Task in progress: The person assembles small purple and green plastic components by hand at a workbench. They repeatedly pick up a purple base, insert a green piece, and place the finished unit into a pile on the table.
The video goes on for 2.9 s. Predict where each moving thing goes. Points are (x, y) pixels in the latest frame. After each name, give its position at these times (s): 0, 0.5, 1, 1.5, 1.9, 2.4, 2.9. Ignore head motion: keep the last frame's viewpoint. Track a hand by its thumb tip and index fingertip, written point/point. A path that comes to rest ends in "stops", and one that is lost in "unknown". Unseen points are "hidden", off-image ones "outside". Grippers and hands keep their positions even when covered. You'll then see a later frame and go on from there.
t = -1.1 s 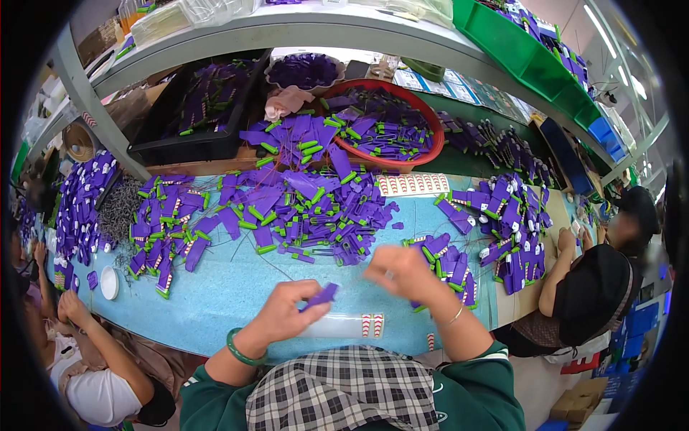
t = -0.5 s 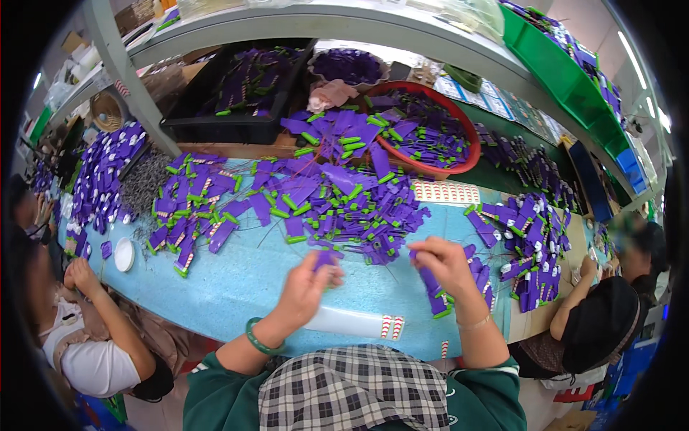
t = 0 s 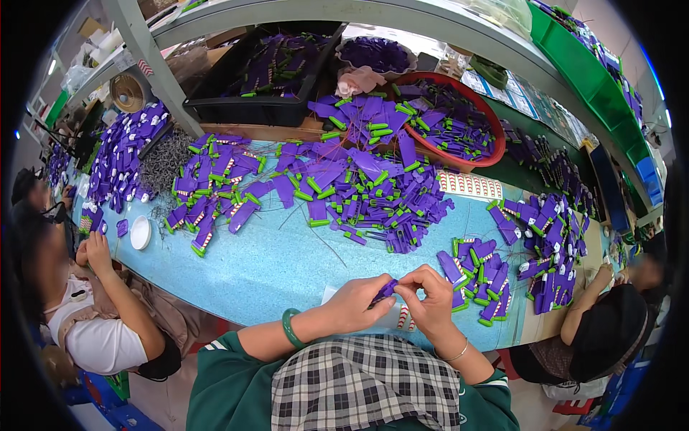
purple and green plastic toy knife: (383, 292) (386, 297) (451, 277) (446, 263) stops
purple and green plastic toy knife: (257, 191) (257, 191) (259, 189) (174, 172) (373, 283) (379, 287) (371, 283)
red and white teeth sticker: (414, 319) (414, 319) (414, 319) (406, 317) (400, 315) (392, 313) (388, 288)
left hand: (391, 300)/(387, 293) (394, 302)/(389, 303) (253, 194)/(251, 188) (173, 171)/(180, 169) (369, 286)/(374, 284) (376, 295)/(383, 292) (383, 292)/(384, 293)
right hand: (396, 288)/(402, 284) (393, 290)/(399, 290) (454, 285)/(458, 272) (405, 316)/(410, 304) (392, 312)/(395, 304) (395, 306)/(398, 301) (393, 297)/(398, 277)

